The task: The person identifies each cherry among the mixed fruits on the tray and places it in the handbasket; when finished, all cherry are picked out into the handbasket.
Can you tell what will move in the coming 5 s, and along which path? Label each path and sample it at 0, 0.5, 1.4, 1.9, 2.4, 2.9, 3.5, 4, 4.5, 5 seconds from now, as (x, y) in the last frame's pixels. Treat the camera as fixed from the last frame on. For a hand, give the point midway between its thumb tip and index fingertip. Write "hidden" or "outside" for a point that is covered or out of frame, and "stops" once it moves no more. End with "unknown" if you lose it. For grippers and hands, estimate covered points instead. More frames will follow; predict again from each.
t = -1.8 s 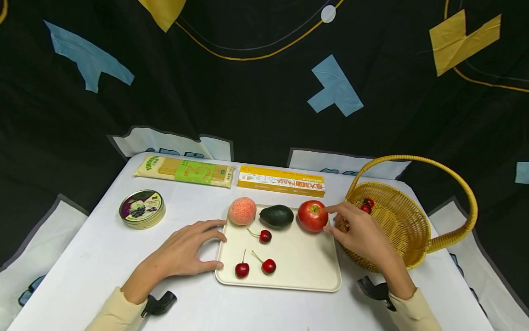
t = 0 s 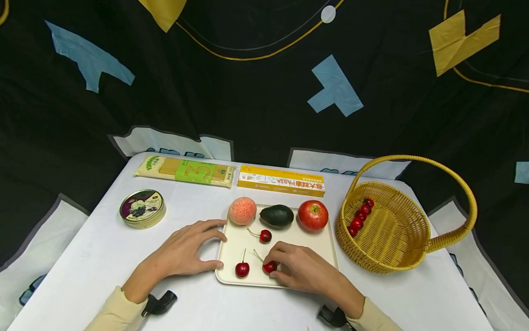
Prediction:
red cherry with stem: (269, 267) (277, 262) (331, 226) (355, 216) (368, 212) (375, 213) (375, 217) stops
right hand: (262, 269) (269, 265) (323, 229) (347, 217) (360, 213) (366, 213) (365, 218) (366, 216) (356, 212) (332, 207)

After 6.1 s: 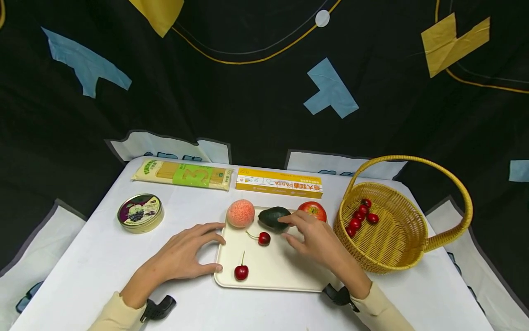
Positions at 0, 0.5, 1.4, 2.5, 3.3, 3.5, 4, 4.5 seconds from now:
red cherry with stem: (264, 239) (264, 239) (265, 245) (285, 238) (327, 223) (337, 220) (355, 218) (367, 220)
right hand: (274, 227) (260, 244) (258, 251) (276, 241) (319, 225) (328, 222) (346, 220) (358, 221)

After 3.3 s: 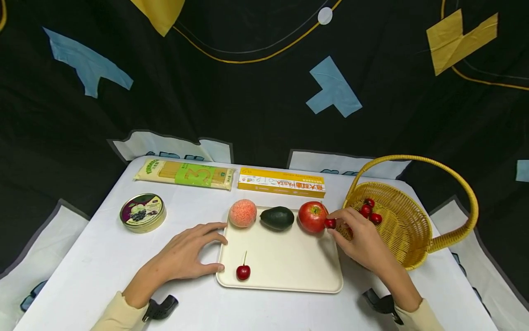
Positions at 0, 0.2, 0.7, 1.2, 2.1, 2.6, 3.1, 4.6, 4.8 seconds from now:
red cherry with stem: (330, 223) (340, 220) (358, 218) (370, 220) (372, 224) (370, 223) hidden (370, 224) (370, 224)
right hand: (322, 226) (331, 223) (349, 220) (361, 221) (362, 226) (361, 220) (340, 213) (248, 258) (243, 265)

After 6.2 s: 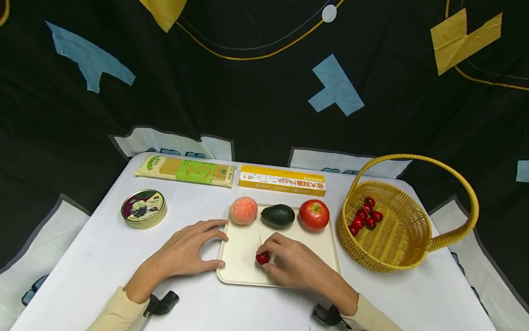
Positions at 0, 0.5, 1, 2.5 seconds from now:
red cherry with stem: (263, 257) (294, 246) (320, 235) (368, 226)
right hand: (257, 261) (286, 251) (312, 237) (360, 227)

